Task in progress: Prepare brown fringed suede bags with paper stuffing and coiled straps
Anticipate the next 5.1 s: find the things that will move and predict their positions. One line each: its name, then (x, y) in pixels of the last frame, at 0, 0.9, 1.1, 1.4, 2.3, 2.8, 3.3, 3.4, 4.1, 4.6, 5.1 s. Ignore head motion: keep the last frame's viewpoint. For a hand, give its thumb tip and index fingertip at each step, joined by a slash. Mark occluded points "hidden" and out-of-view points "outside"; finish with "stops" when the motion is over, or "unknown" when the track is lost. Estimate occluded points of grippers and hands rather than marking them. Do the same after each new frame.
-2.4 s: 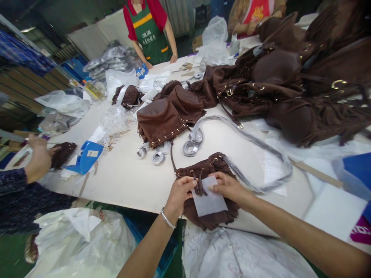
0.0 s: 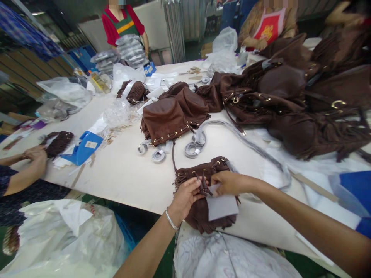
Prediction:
white wrapping paper sheet: (220, 203) (209, 194) (210, 194) (208, 195) (207, 196) (203, 198) (200, 199) (200, 198) (200, 199) (199, 197) (199, 196)
right hand: (219, 194)/(218, 191) (206, 180)/(205, 181) (206, 180)/(206, 182) (208, 184)/(208, 186) (207, 183)/(212, 188) (207, 187)/(207, 188) (210, 197)/(202, 185) (210, 199)/(202, 186) (211, 198)/(205, 191) (208, 204)/(201, 193) (208, 236)/(198, 236)

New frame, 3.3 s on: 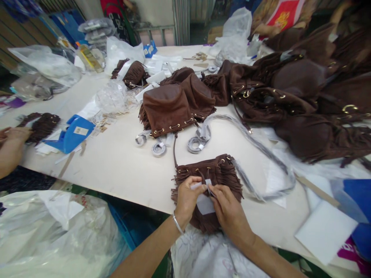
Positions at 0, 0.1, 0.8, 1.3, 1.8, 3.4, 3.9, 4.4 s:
white wrapping paper sheet: (205, 200) (205, 200) (205, 200) (204, 198) (204, 197) hidden hidden (201, 191)
right hand: (215, 199)/(208, 186) (215, 200)/(208, 187) (217, 200)/(210, 192) (213, 206)/(206, 193) (213, 242)/(202, 240) unknown

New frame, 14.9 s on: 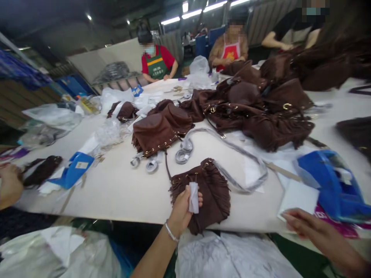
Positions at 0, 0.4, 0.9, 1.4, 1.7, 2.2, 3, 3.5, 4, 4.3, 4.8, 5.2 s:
brown fringed suede bag: (201, 196) (201, 196) (201, 196) (201, 196) (201, 196) (201, 196) (201, 196) (201, 196) (201, 196) (202, 194) (199, 197) (195, 202)
left hand: (191, 186)/(198, 189) (193, 196)/(197, 192) (194, 197)/(188, 192) (191, 199)/(190, 200) (192, 202)/(191, 201) (192, 203)/(190, 200) (191, 191)/(188, 196) (193, 193)/(194, 190) (183, 197)/(185, 203) (180, 188)/(174, 185) (176, 188)/(170, 187) (173, 182)/(172, 181)
right hand: (275, 214)/(272, 217) (198, 193)/(198, 196) (196, 191)/(196, 195) (190, 194)/(191, 198) (191, 196)/(191, 199) (193, 195)/(190, 195) (195, 193)/(198, 187) (195, 189)/(199, 187) (218, 169)/(220, 160) (212, 172)/(211, 159) (217, 172)/(215, 163) (222, 181)/(222, 183)

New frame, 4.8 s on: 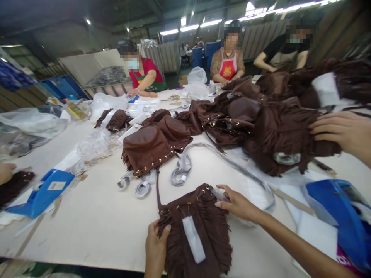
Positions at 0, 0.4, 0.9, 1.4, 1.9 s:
brown fringed suede bag: (196, 236) (192, 244) (214, 214) (212, 194) (204, 169)
white wrapping paper sheet: (194, 239) (185, 248) (216, 212) (216, 189) (208, 163)
left hand: (167, 225)/(161, 221) (164, 218)/(163, 215) (193, 234)/(192, 231) (174, 216)/(177, 215) (195, 225)/(193, 218)
right hand: (216, 204)/(214, 189) (224, 217)/(223, 218) (202, 173)/(199, 163) (218, 224)/(208, 209) (225, 195)/(217, 186)

